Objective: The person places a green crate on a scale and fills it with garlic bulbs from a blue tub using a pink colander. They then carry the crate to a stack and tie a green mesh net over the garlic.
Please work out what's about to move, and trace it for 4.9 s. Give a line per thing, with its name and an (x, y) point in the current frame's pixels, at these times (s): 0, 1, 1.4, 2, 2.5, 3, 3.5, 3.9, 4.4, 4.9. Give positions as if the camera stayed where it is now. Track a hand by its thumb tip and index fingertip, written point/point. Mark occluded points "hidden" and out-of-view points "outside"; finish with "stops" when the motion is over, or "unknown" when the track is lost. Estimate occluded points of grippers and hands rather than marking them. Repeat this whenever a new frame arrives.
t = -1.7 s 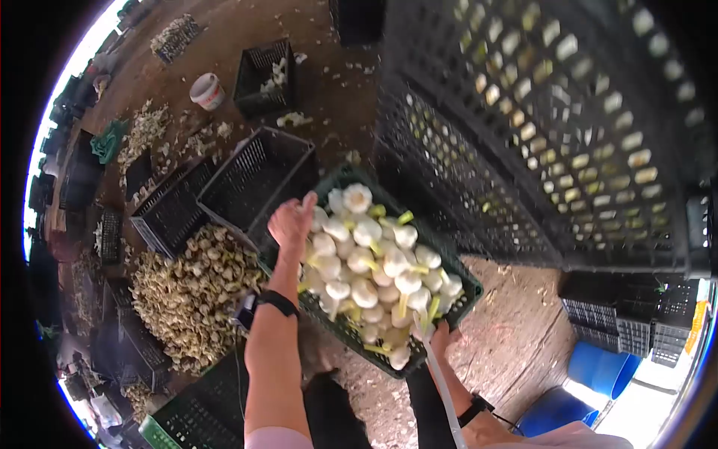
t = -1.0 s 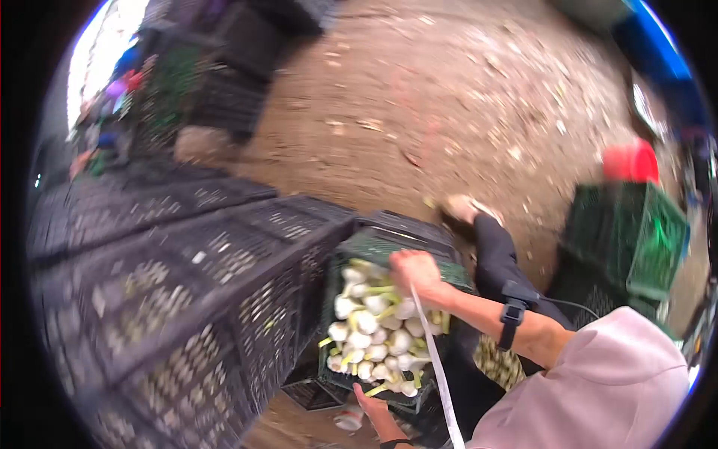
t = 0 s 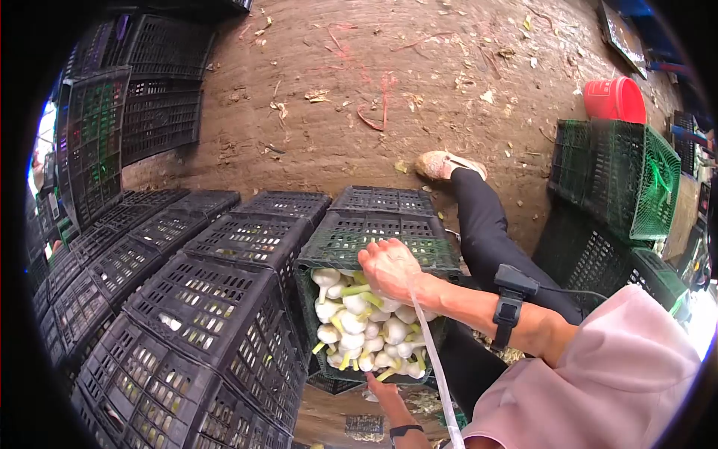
dark plastic crate of garlic bulbs: (372, 309) (381, 292) (378, 305) stops
green mesh net: (376, 281) (381, 291) (381, 302) (379, 291) (372, 341) (377, 291) (385, 307) (385, 307) (383, 294) (377, 312)
left hand: (365, 370)/(373, 364) (374, 395)/(384, 375) (468, 331)/(470, 328) (428, 239)/(404, 246) (299, 341)/(294, 333) (289, 218)/(272, 220) (309, 368)/(285, 366) (356, 370)/(364, 361) (329, 372)/(333, 375) (324, 404)/(327, 400)
right hand: (374, 270)/(374, 266) (354, 267)/(365, 246) (436, 248)/(432, 248) (459, 244)/(464, 246) (356, 232)/(358, 235) (288, 237)/(301, 250) (308, 347)/(304, 344) (333, 428)/(333, 431) (330, 365)/(326, 363) (327, 372)/(314, 373)

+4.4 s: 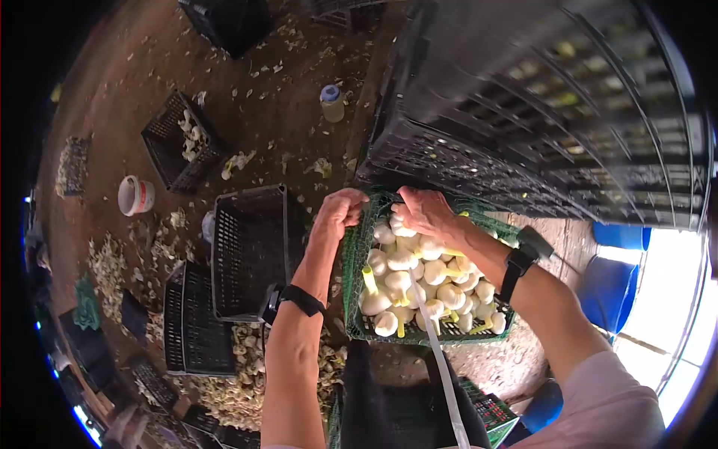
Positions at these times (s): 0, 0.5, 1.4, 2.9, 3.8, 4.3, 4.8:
green mesh net: (421, 269) (426, 269) (412, 268) (460, 286) (430, 268) (410, 260) (423, 267)
left hand: (359, 196)/(359, 204) (376, 199)/(383, 206) (326, 323)/(329, 323) (512, 354)/(530, 333) (552, 328)/(556, 325) (365, 200)/(359, 198) (416, 274)/(420, 264)
right hand: (400, 213)/(407, 210) (397, 208)/(403, 189) (386, 326)/(388, 309) (524, 366)/(529, 364) (519, 322)/(529, 308) (529, 319)/(520, 313) (538, 325)/(536, 315)

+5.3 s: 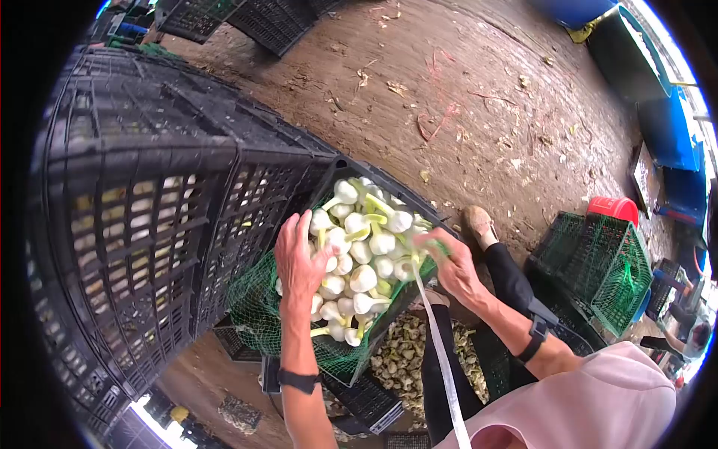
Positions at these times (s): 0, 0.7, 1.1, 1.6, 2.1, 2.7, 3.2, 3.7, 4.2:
green mesh net: (331, 292) (325, 323) (317, 331) (313, 332) (316, 328) (328, 312) (324, 305) (329, 302) (322, 314)
left hand: (332, 244)/(309, 211) (355, 259)/(349, 247) (378, 305)/(358, 298) (325, 280)/(324, 277) (366, 342)/(351, 336) (290, 345)/(299, 339) (296, 306)/(302, 304) (288, 328)/(284, 317) (315, 341)/(318, 340)
right hand: (430, 249)/(419, 244) (356, 263)/(341, 244) (345, 241)/(338, 239) (347, 290)/(332, 268) (354, 282)/(339, 278) (339, 289)/(328, 291) (325, 306)/(303, 287) (317, 307)/(320, 299) (326, 314)/(323, 306)

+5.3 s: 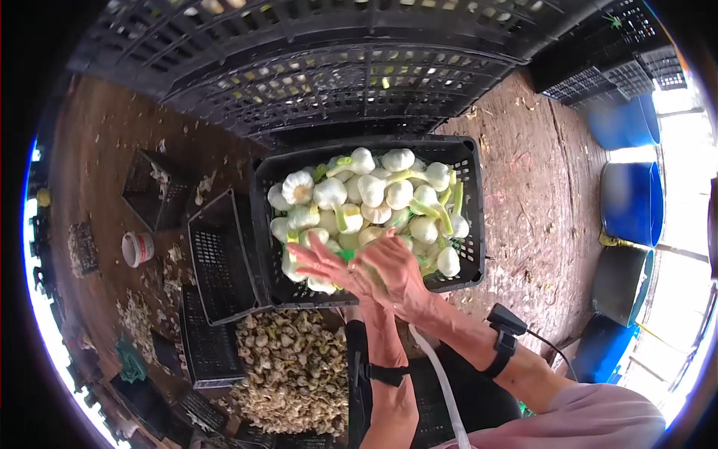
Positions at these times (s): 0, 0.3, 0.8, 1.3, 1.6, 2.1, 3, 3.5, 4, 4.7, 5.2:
green mesh net: (353, 253) (377, 241) (365, 239) (364, 227) (360, 216) (389, 213) (400, 261) (366, 235) (393, 227) (360, 242) (356, 248)
white plastic tie strip: (445, 384) (445, 384) (445, 384) (379, 185) (399, 221) (389, 179) (342, 244) (377, 205) (367, 248) (393, 222) (345, 224)
left hand: (369, 215)/(313, 217) (388, 228)/(370, 198) (387, 230)/(396, 237) (388, 224)/(386, 242) (379, 226)/(375, 234) (387, 213)/(381, 216) (402, 249)/(404, 236) (377, 242)/(374, 243) (389, 237)/(390, 242) (387, 257)/(394, 248) (388, 257)/(389, 253)
right hand: (354, 268)/(365, 260) (379, 271)/(380, 258) (589, 235)/(569, 176) (414, 226)/(409, 232) (423, 231)/(421, 241) (351, 242)/(336, 243) (318, 219)/(316, 227) (381, 189)/(381, 202) (311, 263)/(310, 264) (420, 229)/(420, 217) (378, 194)/(373, 196)

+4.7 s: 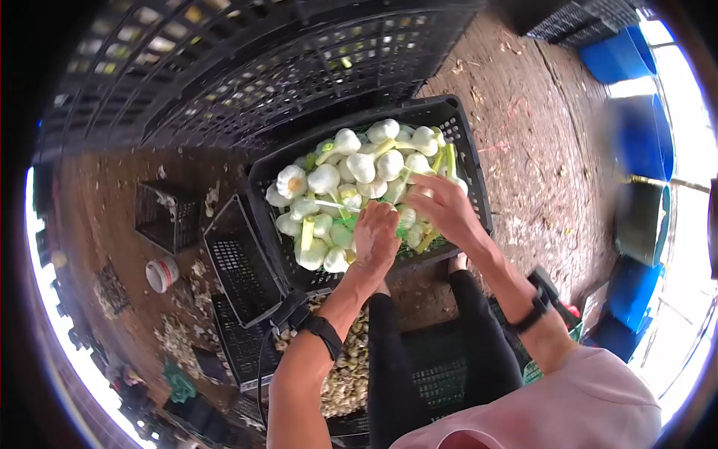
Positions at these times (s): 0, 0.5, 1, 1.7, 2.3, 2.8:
green mesh net: (359, 222) (357, 228) (379, 234) stops
white plastic tie strip: (387, 196) (343, 207) (371, 211) (384, 194) (344, 200) (361, 208)
left hand: (389, 231)/(394, 221) (390, 231)/(389, 227) (337, 241)/(341, 225) (373, 214)/(375, 205) (363, 197)/(366, 210) (362, 212)/(367, 211)
right hand: (412, 199)/(412, 187) (363, 173)/(361, 176) (389, 179)/(382, 192) (412, 172)/(401, 171) (336, 187)/(332, 175) (381, 218)/(378, 201)

